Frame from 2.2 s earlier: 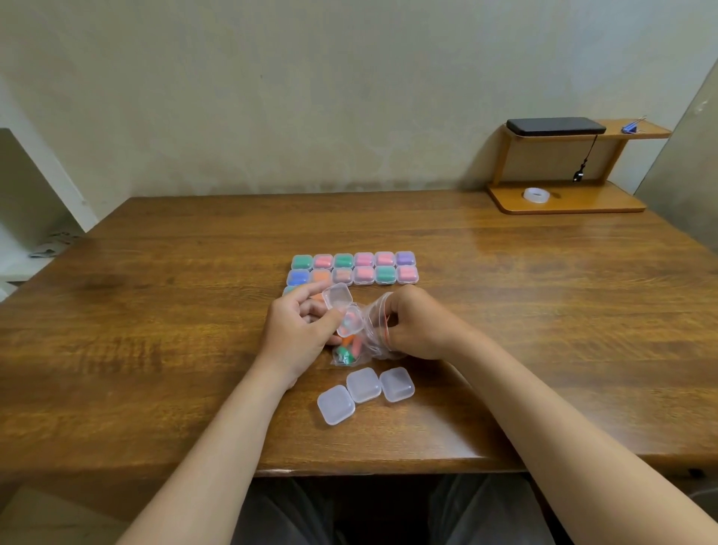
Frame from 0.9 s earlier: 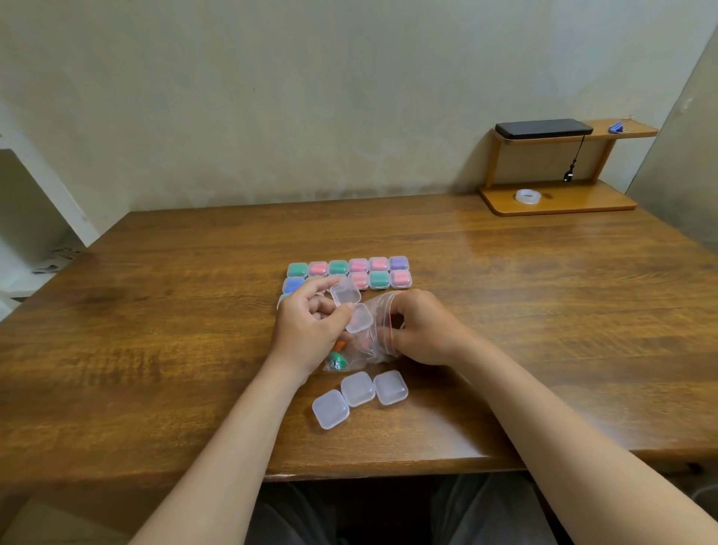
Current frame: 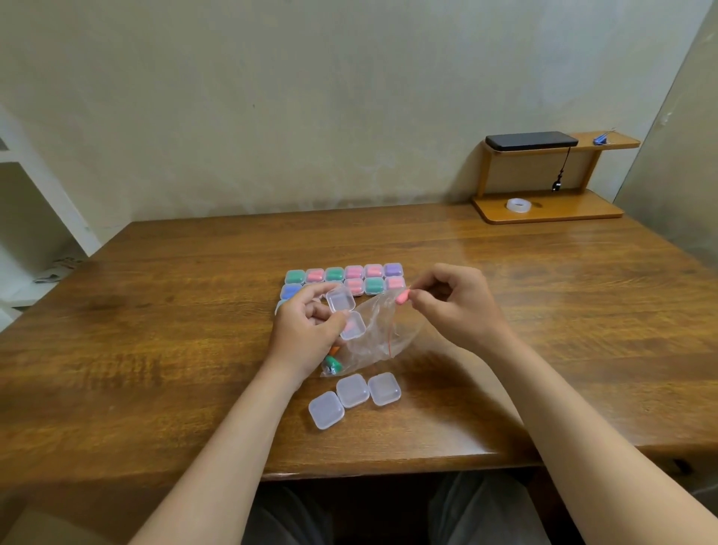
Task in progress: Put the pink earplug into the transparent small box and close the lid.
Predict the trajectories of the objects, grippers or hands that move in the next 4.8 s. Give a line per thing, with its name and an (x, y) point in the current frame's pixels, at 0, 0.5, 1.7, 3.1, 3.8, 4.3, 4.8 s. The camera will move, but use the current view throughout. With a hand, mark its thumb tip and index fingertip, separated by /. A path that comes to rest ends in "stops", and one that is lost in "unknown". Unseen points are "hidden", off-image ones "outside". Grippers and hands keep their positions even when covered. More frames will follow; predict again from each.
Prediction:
small transparent box: (348, 315) (351, 310) (327, 312) (329, 320) (329, 320) (322, 315) (343, 305)
clear zip bag of earplugs: (372, 336) (365, 351) (368, 337) (350, 348) (354, 347) (366, 338) (373, 339)
pink earplug: (403, 297) (363, 312) (334, 316) (337, 325) (335, 327) (332, 318) (348, 305)
pink earplug: hidden hidden hidden hidden (365, 332) (380, 322) (400, 312)
left hand: (344, 312)/(335, 280) (344, 303)/(340, 275) (338, 316)/(320, 281) (338, 326)/(327, 289) (338, 328)/(327, 289) (333, 317)/(319, 288) (350, 304)/(331, 275)
right hand: (409, 294)/(407, 298) (375, 309)/(376, 312) (397, 322)/(401, 323) (358, 324)/(361, 332) (366, 322)/(369, 331) (389, 321)/(383, 324) (408, 315)/(402, 312)

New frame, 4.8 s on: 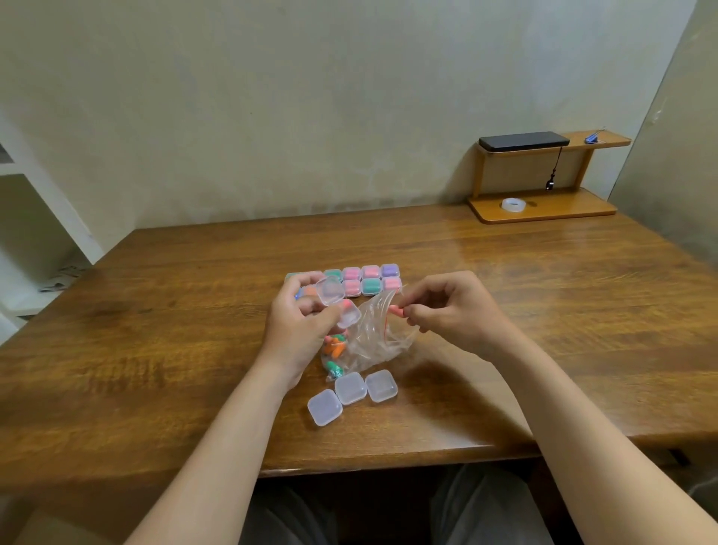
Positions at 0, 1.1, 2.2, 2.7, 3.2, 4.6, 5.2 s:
small transparent box: (340, 305) (356, 306) (369, 313) (365, 311) (364, 312) (339, 310) (334, 308)
clear zip bag of earplugs: (369, 337) (365, 352) stops
pink earplug: (344, 305) (369, 308) (369, 316) (362, 312) (361, 310) (336, 309) (331, 306)
pink earplug: (395, 310) (371, 319) (372, 324) (366, 316) (362, 315) (337, 313) (332, 311)
left hand: (347, 304)/(328, 276) (372, 311)/(349, 284) (381, 337)/(368, 275) (367, 318)/(364, 292) (358, 321)/(364, 302) (329, 322)/(332, 297) (303, 326)/(310, 318)
right hand: (403, 313)/(397, 310) (368, 323)/(383, 306) (376, 315)/(378, 319) (376, 321)/(370, 295) (366, 320)/(365, 299) (342, 310)/(335, 300) (334, 310)/(332, 302)

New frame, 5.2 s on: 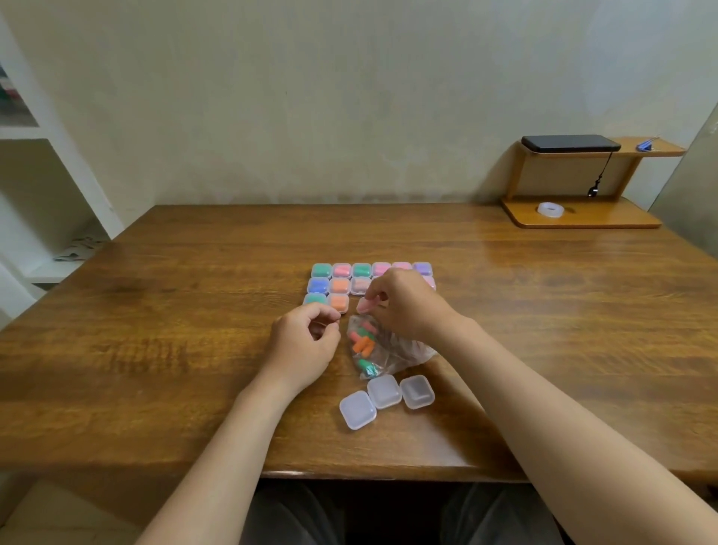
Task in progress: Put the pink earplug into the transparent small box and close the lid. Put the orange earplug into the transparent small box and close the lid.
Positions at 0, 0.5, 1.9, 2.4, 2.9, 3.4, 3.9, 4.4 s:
small transparent box: (417, 392) (417, 392) (417, 392) (424, 389) (413, 302) (403, 276) (407, 279) (396, 276)
clear zip bag of earplugs: (387, 348) (387, 348) (398, 336) (396, 321) (398, 347) stops
left hand: (334, 321)/(342, 313) (333, 322)/(341, 315) (407, 366)/(399, 356) (432, 400)/(428, 386) (410, 311)/(411, 298) (397, 281)/(397, 272) (394, 274)/(396, 269) (391, 276)/(383, 253)
right hand: (366, 307)/(363, 299) (376, 308)/(362, 292) (424, 310)/(405, 302) (436, 330)/(420, 322) (429, 292)/(418, 290) (407, 286)/(398, 265) (411, 291)/(399, 264) (408, 299)/(401, 259)

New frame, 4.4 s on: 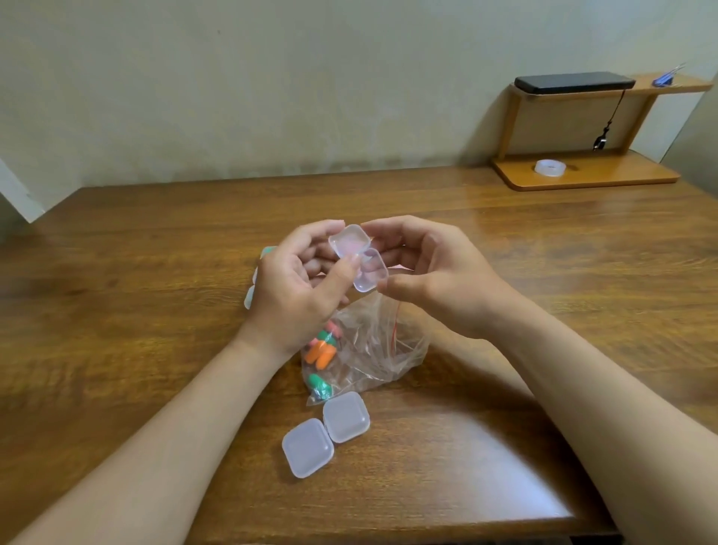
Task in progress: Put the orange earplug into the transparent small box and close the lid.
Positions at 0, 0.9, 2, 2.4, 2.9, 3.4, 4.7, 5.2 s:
small transparent box: (360, 257) (348, 284) (350, 285) (356, 294) (356, 295) (357, 295) (358, 297) (363, 294)
clear zip bag of earplugs: (368, 346) (363, 345) (392, 323) (394, 327) (392, 329) (392, 333) (412, 326) (401, 356)
orange earplug: (325, 357) (325, 357) (363, 346) (371, 348) (371, 349) (374, 351) (433, 259) (383, 278)
orange earplug: (314, 352) (314, 352) (356, 340) (365, 343) (365, 343) (365, 340) (373, 348) (368, 345)
left hand: (352, 257)/(341, 227) (336, 275)/(333, 251) (336, 278)/(338, 252) (344, 287)/(350, 258) (347, 287)/(353, 257) (348, 288)/(354, 257) (349, 288)/(355, 257) (354, 287)/(358, 256)
right hand: (376, 287)/(364, 234) (379, 334)/(380, 334) (395, 303)/(415, 323) (395, 324)/(412, 336) (377, 326)/(412, 343) (383, 341)/(395, 345) (443, 247)/(431, 245) (391, 283)/(382, 267)

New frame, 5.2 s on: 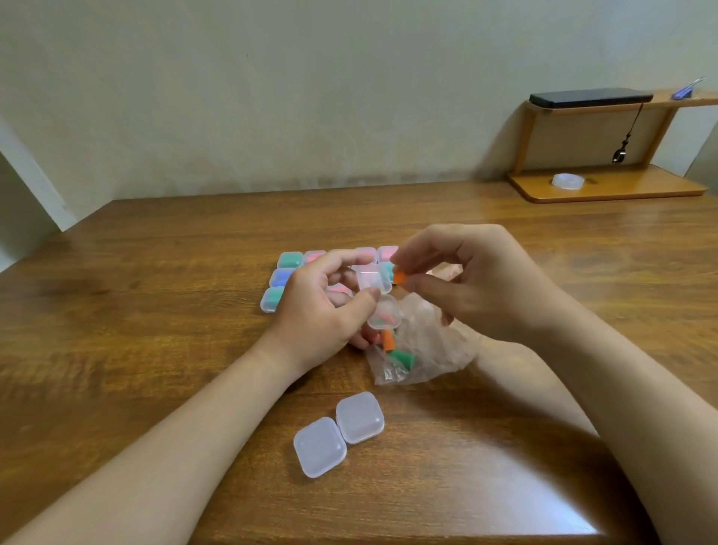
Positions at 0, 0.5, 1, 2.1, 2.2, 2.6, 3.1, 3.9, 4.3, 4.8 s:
small transparent box: (378, 297) (378, 300) (380, 300) (373, 294) (374, 294) (372, 295) (368, 291) (363, 287) stops
clear zip bag of earplugs: (423, 342) (423, 342) (423, 342) (417, 326) (418, 323) (409, 325) (406, 340) (397, 327) stops
orange earplug: (399, 276) (384, 293) (381, 294) (380, 299) (380, 298) (378, 298) (376, 295) (369, 290) stops
orange earplug: (388, 339) (388, 339) (388, 339) (388, 339) (388, 339) (388, 339) (388, 339) (379, 329) (379, 327) (390, 312)
left hand: (369, 288)/(374, 257) (373, 286)/(375, 254) (375, 289)/(375, 253) (369, 292)/(373, 256) (367, 290)/(374, 257) (365, 291)/(371, 256) (363, 288)/(369, 256) (356, 284)/(361, 249) stops
right hand: (407, 282)/(398, 266) (392, 294)/(384, 267) (388, 300)/(381, 271) (421, 270)/(456, 262) (418, 264)/(453, 274) (411, 293)/(421, 310) (395, 309)/(442, 332) (387, 327)/(382, 321) (388, 325)/(389, 323) (391, 321)/(393, 316)

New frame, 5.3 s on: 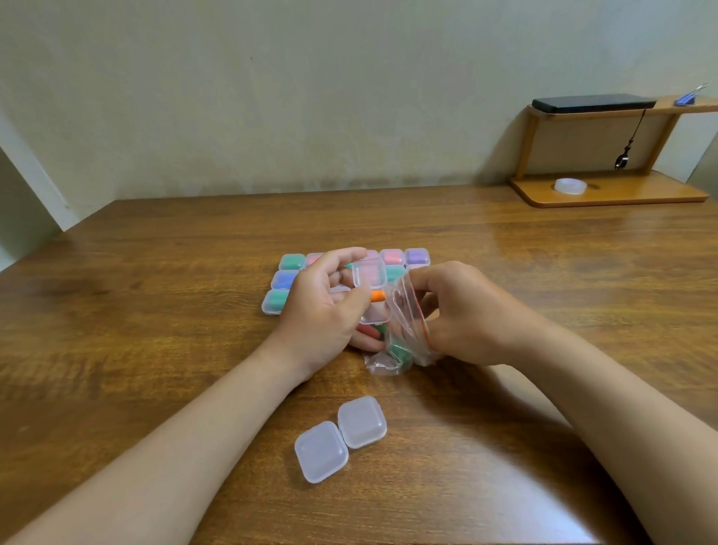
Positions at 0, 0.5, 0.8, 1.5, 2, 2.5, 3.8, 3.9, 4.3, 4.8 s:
small transparent box: (371, 290) (373, 294) (373, 295) (374, 290) (376, 286) (375, 279) (386, 283) stops
clear zip bag of earplugs: (403, 330) (415, 319) (419, 317) (407, 344) stops
orange earplug: (377, 296) (379, 298) (380, 299) (380, 294) (383, 291) stops
orange earplug: (405, 301) (415, 287) (437, 243) (386, 304) (384, 302) (384, 296) (389, 288) stops
left hand: (366, 284)/(368, 251) (367, 288)/(376, 256) (371, 288)/(376, 256) (371, 289)/(372, 253) (379, 289)/(372, 248) (378, 283)/(367, 243) (381, 292)/(383, 272) (381, 292)/(383, 273) (381, 294)/(383, 276) (379, 296)/(382, 278)
right hand: (396, 326)/(400, 320) (442, 286)/(422, 281) (449, 244)/(444, 232) (402, 295)/(385, 293) (399, 295)/(386, 289) (400, 291)/(391, 272) (394, 284)/(396, 277) (392, 284)/(396, 279) (397, 286)/(397, 277) (396, 289)/(396, 280)

